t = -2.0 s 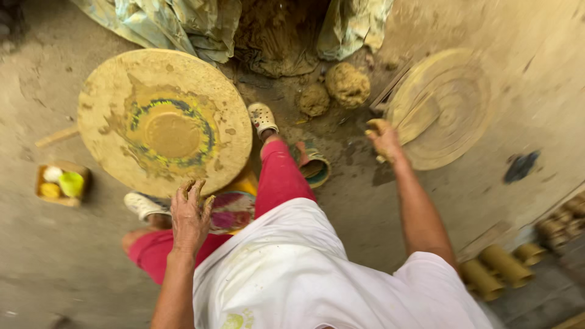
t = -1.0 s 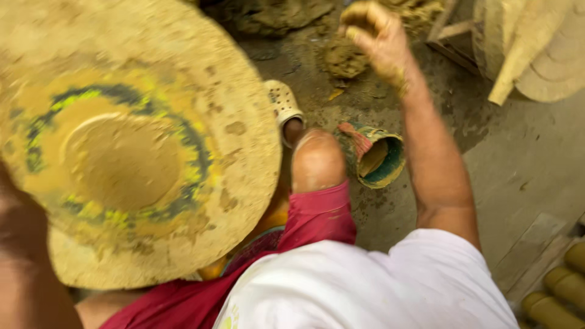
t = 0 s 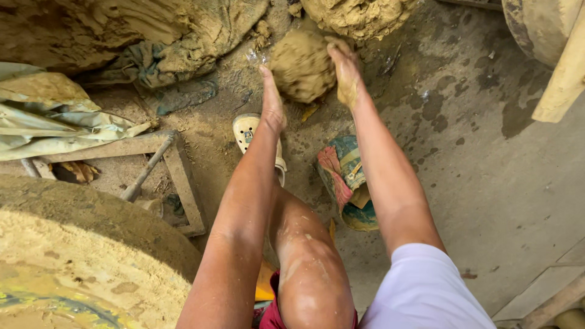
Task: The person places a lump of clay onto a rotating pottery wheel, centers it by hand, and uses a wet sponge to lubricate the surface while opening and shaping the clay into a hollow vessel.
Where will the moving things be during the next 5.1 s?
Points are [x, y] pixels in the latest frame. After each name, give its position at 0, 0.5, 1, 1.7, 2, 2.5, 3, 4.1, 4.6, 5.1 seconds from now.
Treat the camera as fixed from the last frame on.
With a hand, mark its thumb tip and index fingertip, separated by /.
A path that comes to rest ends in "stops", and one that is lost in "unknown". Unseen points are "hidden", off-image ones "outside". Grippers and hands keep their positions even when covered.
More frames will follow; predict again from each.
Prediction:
lump of brown clay: [303, 66] [242, 142] outside outside outside outside [9, 284] [37, 269] [20, 292] outside
round pottery wheel with yellow and dark ring: [59, 283] [59, 283] [59, 283] [59, 283] [59, 283] [59, 283] [35, 260] [51, 276] [60, 262] [47, 261]
left hand: [261, 70]/[266, 72] [201, 117]/[252, 85] outside/[155, 293] outside outside outside [4, 282]/[2, 277] [218, 290]/[227, 277] [171, 311]/[138, 300] [217, 311]/[185, 289]
right hand: [325, 46]/[328, 38] [292, 245]/[272, 203] outside outside outside [1, 251]/[10, 201] [19, 246]/outside outside outside outside

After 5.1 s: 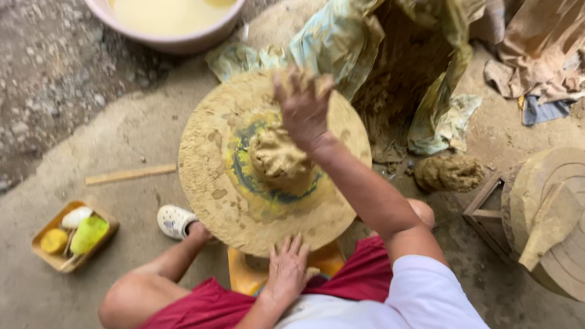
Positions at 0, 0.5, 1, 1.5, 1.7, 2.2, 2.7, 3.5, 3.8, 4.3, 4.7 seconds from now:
left hand: [319, 277]/[310, 245] [214, 196]/[175, 196] [225, 214]/[194, 216] [227, 217]/[198, 218] [226, 216]/[195, 217] [204, 194]/[183, 188] [197, 185]/[182, 185] [223, 207]/[202, 214] [201, 192]/[190, 195] [235, 221]/[215, 227] [206, 204]/[201, 206]
right hand: [288, 98]/[281, 76] [267, 110]/[265, 85] [274, 117]/[254, 100] [265, 114]/[258, 91] [270, 123]/[260, 104] [276, 117]/[291, 90] [287, 152]/[300, 116] [295, 135]/[282, 103] [281, 147]/[304, 107] [297, 127]/[292, 113] [286, 142]/[303, 111]

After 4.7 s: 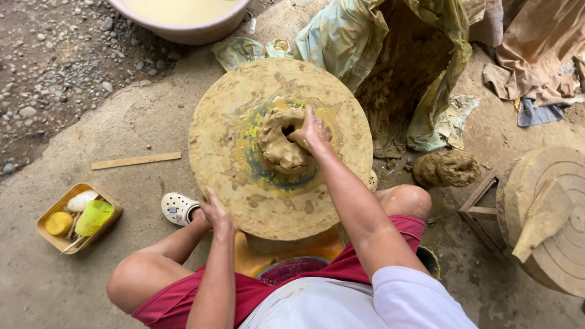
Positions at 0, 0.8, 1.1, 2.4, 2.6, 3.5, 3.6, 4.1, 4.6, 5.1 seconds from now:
left hand: [208, 192]/[203, 194] [215, 206]/[207, 209] [227, 218]/[220, 217] [242, 218]/[238, 223] [217, 207]/[216, 208] [218, 211]/[211, 209] [228, 219]/[220, 217] [231, 219]/[223, 221] [271, 232]/[273, 229] [223, 217]/[216, 215]
right hand: [290, 137]/[309, 107] [283, 140]/[309, 97] [295, 133]/[296, 111] [291, 130]/[290, 98] [288, 137]/[297, 98] [293, 139]/[294, 102] [297, 136]/[292, 108] [288, 144]/[291, 97] [296, 125]/[289, 113] [294, 140]/[296, 106]

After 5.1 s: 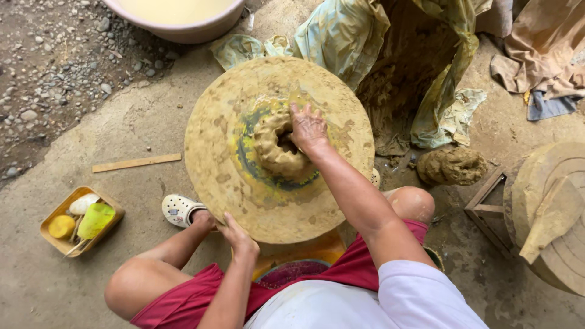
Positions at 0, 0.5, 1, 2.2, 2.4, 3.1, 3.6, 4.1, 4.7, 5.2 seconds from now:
left hand: [223, 215]/[217, 213] [258, 231]/[257, 235] [222, 202]/[200, 208] [231, 216]/[217, 218] [193, 173]/[177, 170] [209, 192]/[188, 200] [208, 191]/[188, 195] [234, 212]/[212, 217] [240, 215]/[213, 217] [243, 218]/[223, 217]
right hand: [291, 136]/[292, 102] [295, 130]/[273, 103] [292, 136]/[278, 96] [293, 121]/[284, 91] [325, 133]/[317, 125] [314, 159]/[313, 147] stops

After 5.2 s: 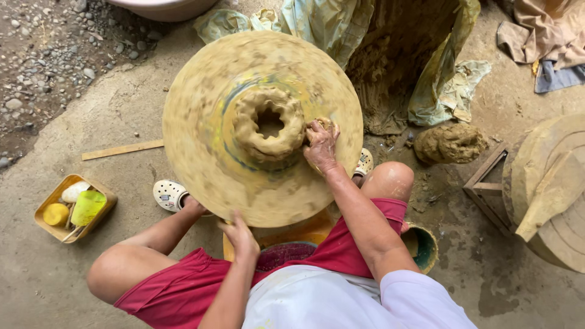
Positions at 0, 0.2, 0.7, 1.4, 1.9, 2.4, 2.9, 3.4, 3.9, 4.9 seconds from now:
small wad of wet clay: [324, 125] [323, 123] [323, 125] [321, 126] [321, 128] [310, 149] [558, 175] hidden hidden hidden
left hand: [234, 207]/[216, 206] [188, 177]/[171, 181] [212, 192]/[193, 199] [236, 218]/[216, 215] [228, 218]/[214, 215] [228, 216]/[212, 216] [220, 227]/[198, 226] [217, 239]/[197, 234] [196, 248]/[175, 241] [193, 190]/[169, 185]
right hand: [305, 146]/[300, 131] [305, 145]/[301, 130] [303, 145]/[303, 131] [301, 147]/[297, 132] [305, 146]/[302, 136] [298, 167]/[302, 155] [505, 162]/[558, 165] [420, 178]/[436, 161] [391, 268]/[388, 257] [451, 203]/[449, 194]

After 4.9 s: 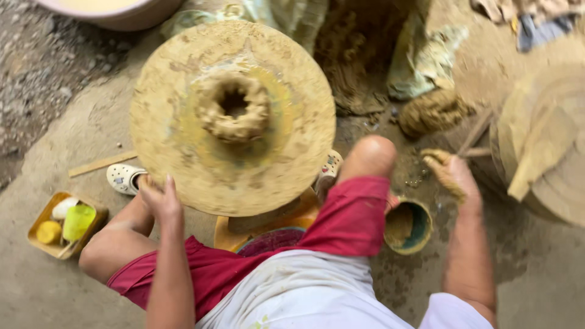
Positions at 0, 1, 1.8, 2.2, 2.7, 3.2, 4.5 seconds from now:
left hand: [168, 177]/[144, 176] [268, 221]/[270, 210] [263, 221]/[268, 210] [154, 144]/[127, 148] [153, 154]/[133, 158] [169, 168]/[145, 171] [255, 209]/[253, 206]
right hand: [421, 161]/[419, 154] [239, 100]/[250, 76] [240, 96]/[250, 74] [241, 97]/[250, 73] [244, 96]/[250, 77] [249, 95]/[254, 77] [249, 94]/[254, 75]

